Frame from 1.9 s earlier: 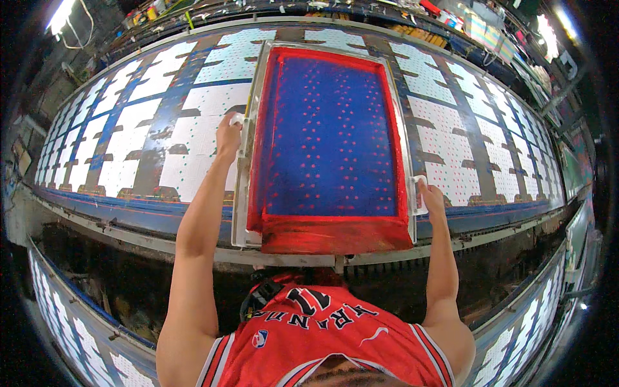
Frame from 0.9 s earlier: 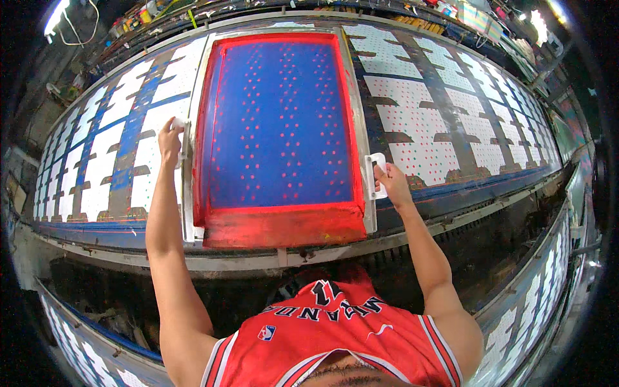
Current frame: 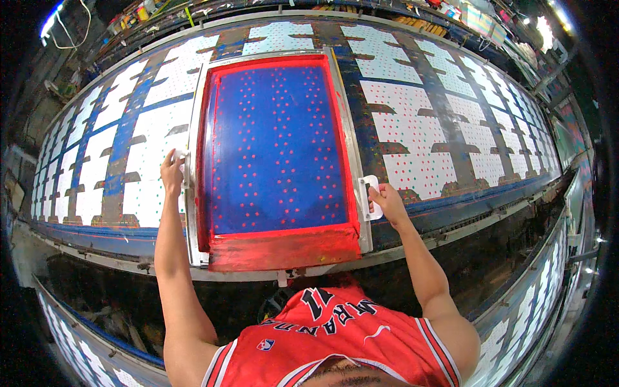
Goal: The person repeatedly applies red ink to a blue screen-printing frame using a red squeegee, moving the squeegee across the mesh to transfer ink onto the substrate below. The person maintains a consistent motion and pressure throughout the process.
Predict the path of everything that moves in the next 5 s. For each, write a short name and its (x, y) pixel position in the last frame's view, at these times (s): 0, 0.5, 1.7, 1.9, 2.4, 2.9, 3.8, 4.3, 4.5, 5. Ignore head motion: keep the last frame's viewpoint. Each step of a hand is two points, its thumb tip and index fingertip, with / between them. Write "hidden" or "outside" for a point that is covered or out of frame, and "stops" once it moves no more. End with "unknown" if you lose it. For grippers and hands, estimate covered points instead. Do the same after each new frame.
blue mesh screen-printing frame: (275, 152) (276, 150) (258, 152) (259, 156) (267, 156) stops
red squeegee: (284, 252) (283, 251) (268, 249) (269, 250) (277, 251) (282, 252) (275, 253) (277, 240) (275, 236) (277, 231)
left hand: (178, 159)/(174, 149) (174, 158)/(172, 149) (163, 154)/(160, 145) (165, 155)/(163, 147) (174, 155)/(171, 146) (178, 156)/(175, 149) (184, 158)/(181, 152) (186, 157)/(184, 146) stops
right hand: (370, 188)/(374, 192) (366, 189)/(372, 191) (352, 178)/(357, 187) (354, 182)/(359, 192) (365, 180)/(369, 192) (367, 180)/(372, 193) (297, 279)/(286, 253) (296, 245)/(291, 229) (288, 242)/(283, 231) (289, 239)/(287, 230)

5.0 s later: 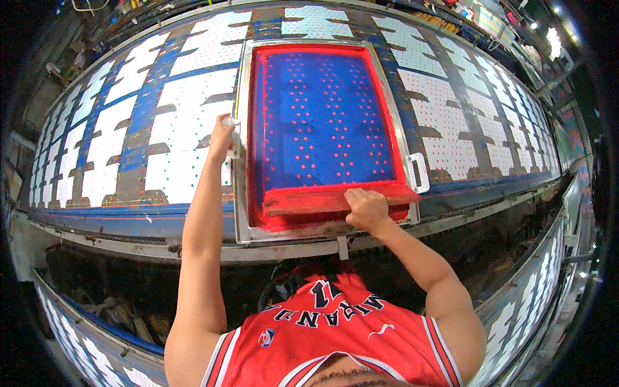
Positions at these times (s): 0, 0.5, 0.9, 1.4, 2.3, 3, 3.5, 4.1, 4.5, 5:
blue mesh screen-printing frame: (324, 132) (322, 127) (324, 123) (321, 121) (322, 132) (325, 138) (326, 130) (253, 109) (166, 117) (162, 137)
red squeegee: (340, 202) (328, 104) (321, 62) (318, 49) (337, 155) (340, 230) (339, 222) (267, 219) (170, 214) (170, 229)
left hand: (232, 128)/(229, 116) (231, 129)/(229, 120) (229, 130)/(227, 121) (230, 131)/(228, 121) (229, 129)/(226, 118) (227, 131)/(224, 118) (228, 127)/(226, 114) (159, 112)/(160, 98) (106, 127)/(105, 114) (108, 150)/(107, 136)
right hand: (353, 210)/(352, 201) (337, 108)/(337, 102) (326, 65)/(327, 60) (324, 50)/(325, 47) (344, 157)/(346, 152) (360, 228)/(371, 203) (415, 161)/(419, 162) (372, 145)/(379, 143) (240, 161)/(255, 151) (223, 176)/(243, 162)

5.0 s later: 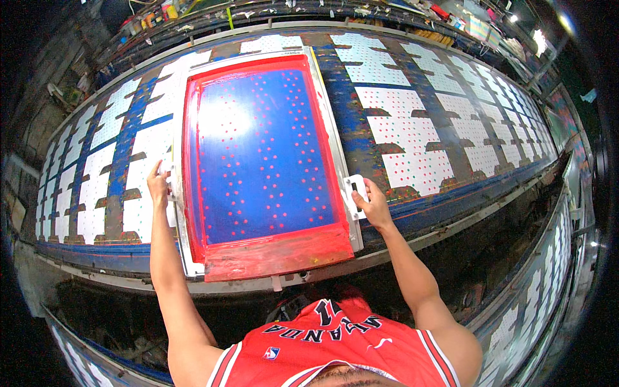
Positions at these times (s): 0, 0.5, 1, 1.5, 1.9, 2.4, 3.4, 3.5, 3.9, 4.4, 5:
blue mesh screen-printing frame: (261, 158) (260, 159) (273, 153) (256, 155) (227, 162) (239, 156) (264, 163) (267, 163) (277, 162) stops
red squeegee: (280, 255) (276, 255) (292, 248) (280, 250) (250, 258) (259, 252) (281, 256) (283, 255) (292, 254) stops
left hand: (164, 174)/(160, 159) (164, 172)/(160, 158) (177, 163)/(171, 150) (170, 165)/(164, 150) (148, 171)/(143, 156) (156, 166)/(151, 152) (172, 171)/(167, 159) (174, 171)/(170, 159) (181, 171)/(177, 159) (184, 170)/(179, 159) (188, 172)/(184, 161)
right hand: (352, 192)/(360, 179) (353, 190)/(357, 179) (377, 177)/(376, 168) (367, 179)/(370, 169) (340, 183)/(347, 173) (342, 182)/(347, 175) (363, 187)/(364, 184) (366, 186)/(366, 184) (373, 183)/(374, 183) stops

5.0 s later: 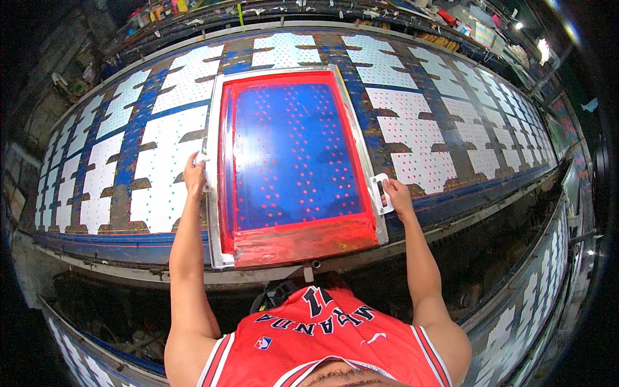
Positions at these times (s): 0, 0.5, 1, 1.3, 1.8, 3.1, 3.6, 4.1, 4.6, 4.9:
red squeegee: (307, 243) (304, 244) (304, 242) (304, 233) (306, 238) (286, 97) (285, 82) (289, 103) (304, 196) (308, 243)
right hand: (383, 180)/(384, 181) (334, 237)/(335, 216) (333, 253)/(321, 237) (317, 239)/(314, 227) (322, 246)/(321, 237) (290, 99)/(293, 94) (288, 84)/(292, 80) (294, 103)/(296, 98) (310, 201)/(311, 193) (314, 251)/(316, 241)

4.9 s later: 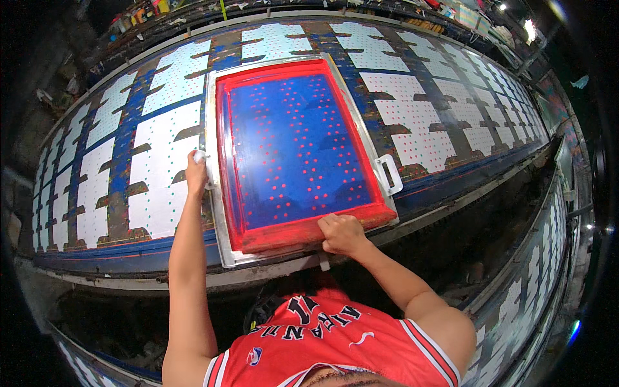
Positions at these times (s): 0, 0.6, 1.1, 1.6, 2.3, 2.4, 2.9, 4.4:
blue mesh screen-printing frame: (297, 154) (294, 152) (297, 152) (286, 141) (173, 203) (162, 214) (150, 227) (122, 181)
red squeegee: (319, 231) (320, 238) (319, 239) (313, 235) (225, 294) (215, 301) (205, 307) (132, 266)
left hand: (201, 160)/(196, 150) (201, 160)/(195, 150) (199, 162)/(194, 152) (179, 155)/(175, 144) (102, 237)/(97, 228) (97, 248)/(93, 240) (97, 263)/(94, 258) (78, 188)/(77, 178)
right hand: (326, 239)/(327, 228) (333, 242)/(336, 221) (384, 162)/(388, 165) (379, 153)/(380, 154) (269, 187)/(275, 176) (251, 198)/(257, 187) (222, 205)/(231, 197) (184, 184)/(191, 184)

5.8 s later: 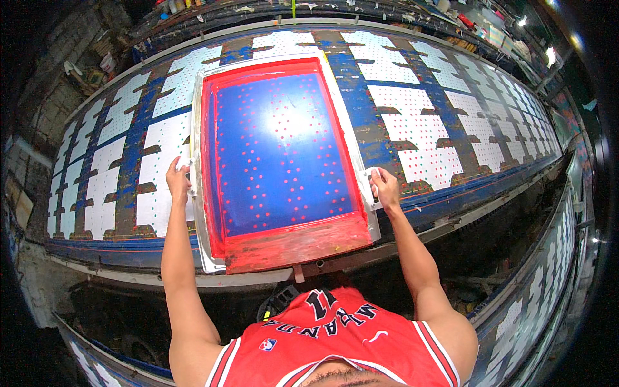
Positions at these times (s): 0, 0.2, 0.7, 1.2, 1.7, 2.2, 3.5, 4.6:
blue mesh screen-printing frame: (280, 158) (281, 159) (288, 159) (293, 161) (292, 162) (293, 161) (292, 162) (287, 154)
red squeegee: (299, 248) (298, 248) (302, 246) (308, 245) (308, 243) (306, 242) (292, 133) (282, 77)
left hand: (185, 166)/(180, 156) (187, 167)/(181, 156) (195, 166)/(189, 155) (200, 166)/(196, 156) (202, 167)/(196, 158) (204, 165)/(199, 157) (204, 175)/(199, 167) (201, 173)/(198, 165)
right hand: (373, 171)/(371, 172) (372, 174)/(370, 176) (380, 174)/(378, 176) (384, 172)/(383, 175) (366, 192)/(375, 179) (329, 252)/(321, 242) (298, 135)/(301, 129) (287, 77)/(291, 73)

